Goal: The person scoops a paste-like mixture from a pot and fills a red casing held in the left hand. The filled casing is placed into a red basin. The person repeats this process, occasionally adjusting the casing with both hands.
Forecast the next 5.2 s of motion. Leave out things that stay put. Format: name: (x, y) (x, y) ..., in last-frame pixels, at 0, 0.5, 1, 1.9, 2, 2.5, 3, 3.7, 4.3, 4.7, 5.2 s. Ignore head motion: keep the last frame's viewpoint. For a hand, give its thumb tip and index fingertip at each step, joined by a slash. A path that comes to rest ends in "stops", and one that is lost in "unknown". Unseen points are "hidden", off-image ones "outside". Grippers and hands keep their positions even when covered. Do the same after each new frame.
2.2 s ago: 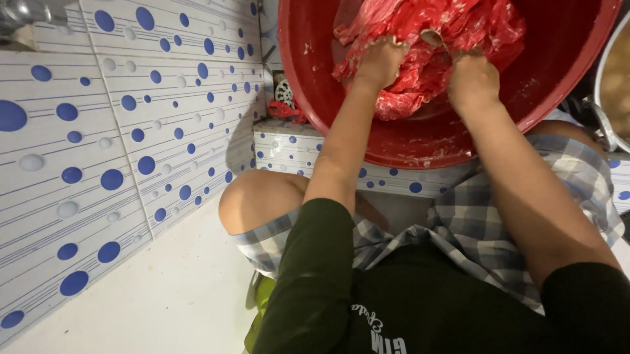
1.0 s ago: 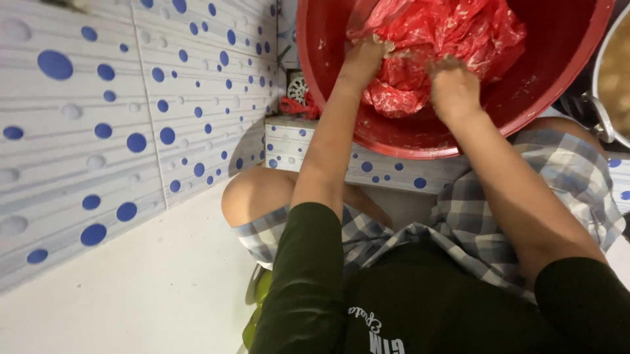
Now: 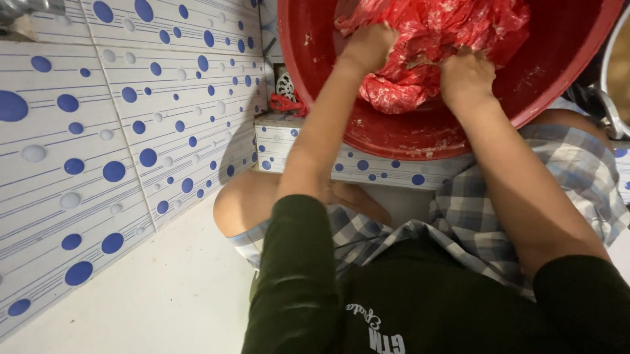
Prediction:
metal spoon: (427, 62) (445, 49) (455, 91) (429, 53) (428, 50) (438, 58) (451, 67) (512, 81) (512, 100) (517, 116) (492, 133)
pale ball of paste: hidden hidden hidden hidden hidden hidden hidden hidden (417, 92) (425, 92) (435, 93)
left hand: (371, 45)/(385, 53) outside/(345, 8) (395, 96)/(369, 86) (340, 69)/(334, 50) (315, 79)/(311, 82) (301, 96)/(275, 111) (333, 85)/(330, 109) (399, 111)/(404, 137) (461, 114)/(455, 98) (468, 134)/(461, 95) (477, 124)/(477, 105)
right hand: (456, 82)/(452, 77) (472, 72)/(459, 62) (476, 118)/(470, 103) (441, 71)/(435, 59) (449, 66)/(439, 54) (464, 80)/(472, 53) (485, 98)/(461, 74) (530, 131)/(525, 111) (564, 160)/(538, 129) (568, 182)/(541, 140) (543, 183)/(521, 158)

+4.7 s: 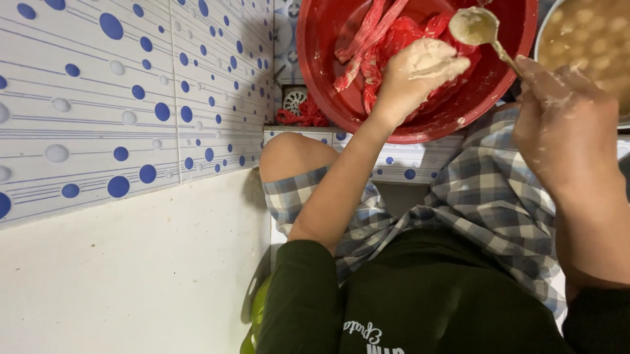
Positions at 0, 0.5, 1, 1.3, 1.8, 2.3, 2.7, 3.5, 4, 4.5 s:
metal spoon: (496, 46) (481, 56) (470, 84) (514, 94) outside outside (519, 73) (466, 73) (455, 72) (440, 61)
twisted pinkish-red plastic strip: (365, 38) (365, 38) (365, 38) (365, 38) (365, 38) (365, 38) (365, 38) (376, 25) hidden hidden
pale ball of paste: (425, 60) (432, 62) (442, 72) (497, 74) outside hidden hidden hidden hidden hidden
left hand: (464, 70)/(453, 52) (466, 81)/(464, 68) (434, 89)/(432, 88) (418, 91)/(419, 93) (417, 88)/(410, 96) (414, 90)/(403, 95) (356, 17)/(341, 34) (361, 38)/(353, 39) unknown
right hand: (540, 89)/(516, 60) (523, 92)/(504, 67) (502, 104)/(487, 88) (542, 119)/(531, 122) outside outside (525, 105)/(525, 105) (472, 96)/(463, 87) (465, 94)/(462, 77) (439, 77)/(439, 66)

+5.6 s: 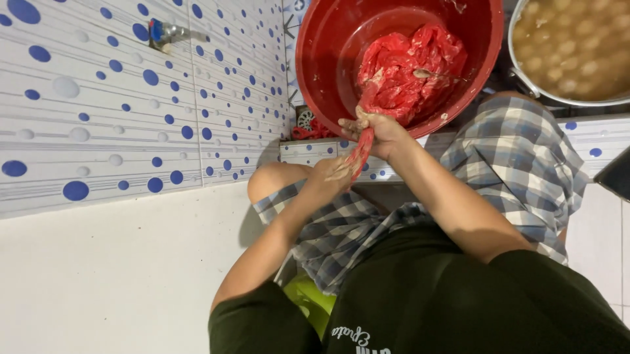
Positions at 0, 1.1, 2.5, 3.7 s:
twisted pinkish-red plastic strip: (363, 148) (343, 157) (271, 17) (390, 29)
left hand: (354, 170)/(353, 176) (263, 217)/(274, 215) (244, 47)/(252, 63) (365, 44)/(367, 40)
right hand: (359, 106)/(368, 126) (406, 83)/(406, 74) (409, 40)/(406, 33) (414, 76)/(429, 73)

